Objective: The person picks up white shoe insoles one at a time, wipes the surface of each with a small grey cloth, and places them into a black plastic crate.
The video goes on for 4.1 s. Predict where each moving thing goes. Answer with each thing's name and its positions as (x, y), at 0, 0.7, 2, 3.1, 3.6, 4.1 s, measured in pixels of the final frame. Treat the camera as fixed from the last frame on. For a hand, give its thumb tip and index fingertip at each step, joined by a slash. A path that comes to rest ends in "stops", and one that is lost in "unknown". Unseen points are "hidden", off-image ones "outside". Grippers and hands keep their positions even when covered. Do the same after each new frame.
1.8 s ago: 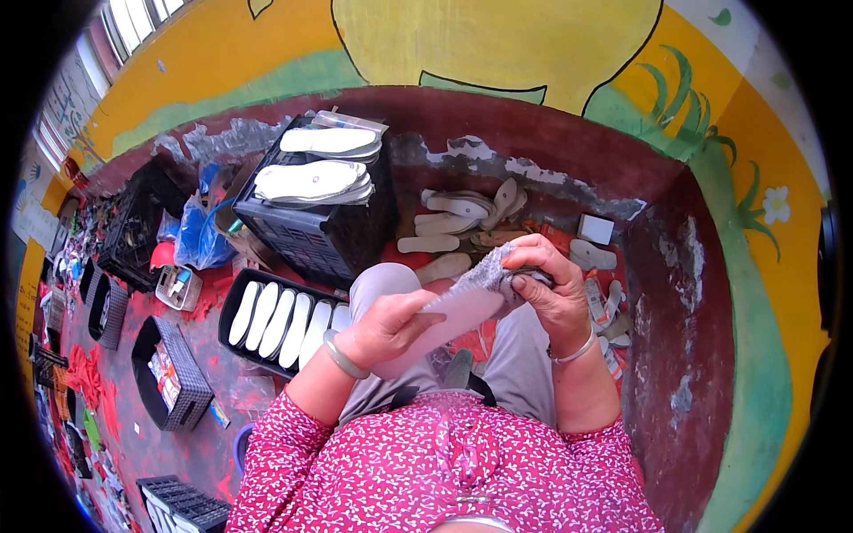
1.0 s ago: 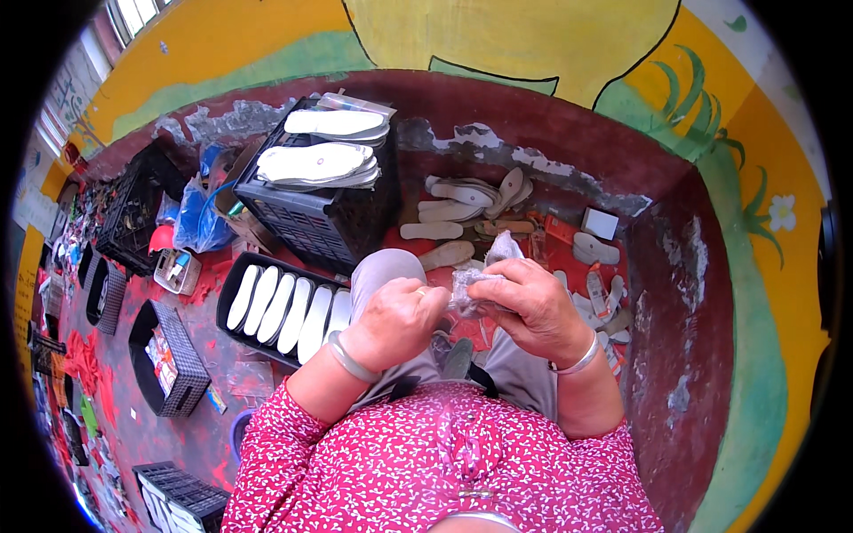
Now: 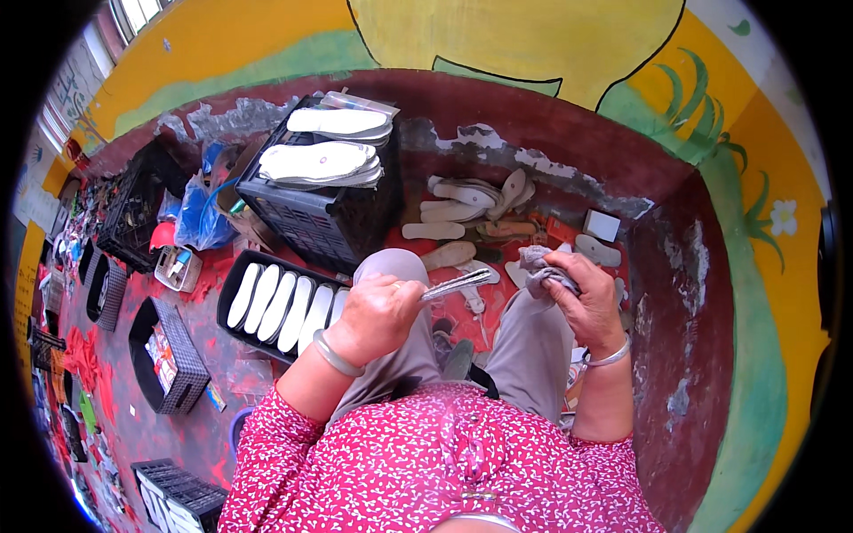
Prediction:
small stack of white insoles: (446, 286) (443, 300) (398, 251) (442, 288) (446, 301) (449, 297)
small grey cloth: (544, 270) (522, 280) (474, 285) (471, 277) (463, 285) (491, 252)
left hand: (419, 302)/(420, 298) (421, 310)/(411, 307) (380, 228)/(398, 221) (438, 265)/(455, 262) (446, 274)/(462, 272) (448, 270)/(466, 267)
right hand: (545, 289)/(547, 259) (523, 294)/(520, 261) (507, 271)/(488, 242) (469, 280)/(467, 263) (471, 289)/(468, 275) (487, 259)/(486, 243)

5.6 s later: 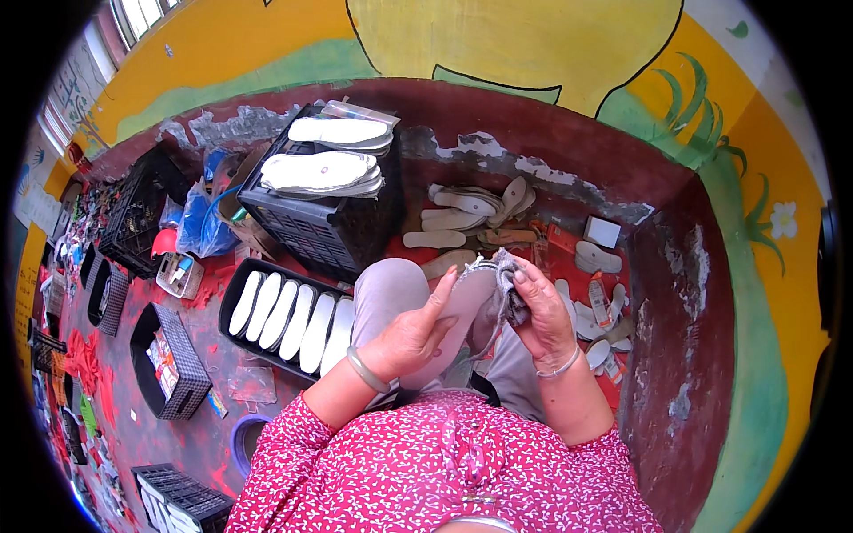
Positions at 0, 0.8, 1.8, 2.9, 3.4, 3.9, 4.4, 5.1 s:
small stack of white insoles: (453, 320) (459, 326) (468, 301) (447, 323) (444, 321) (424, 302) (442, 310) (437, 291)
small grey cloth: (508, 286) (513, 291) (525, 264) (481, 271) (497, 263) (517, 257) (454, 267) (441, 302)
left hand: (450, 324)/(449, 269) (467, 347)/(480, 302) (452, 329)/(477, 281) (446, 339)/(469, 320) (446, 335)/(469, 317) (417, 282)/(440, 284) (431, 282)/(447, 281) (428, 271)/(436, 263)
right hand: (520, 274)/(503, 254) (514, 284)/(515, 261) (533, 260)/(533, 239) (512, 282)/(488, 271) (520, 276)/(506, 254) (529, 261)/(524, 233) (460, 273)/(450, 254) (449, 319)/(437, 303)

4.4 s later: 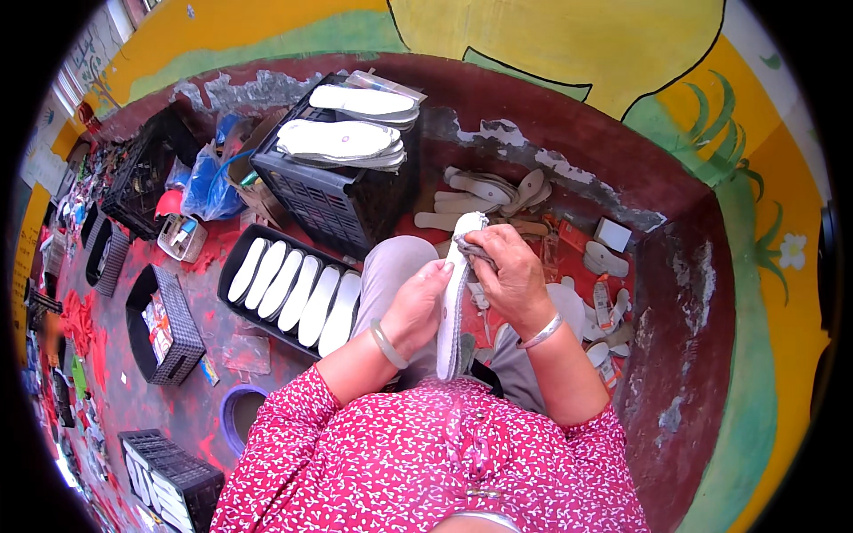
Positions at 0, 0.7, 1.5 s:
small stack of white insoles: (456, 293) (453, 273) (433, 246)
small grey cloth: (475, 251) (460, 286) (455, 322)
left hand: (447, 263)/(463, 265) (446, 252)/(454, 245) (426, 221)/(435, 218)
right hand: (479, 257)/(472, 237) (466, 303)/(457, 286) (452, 352)/(437, 341)

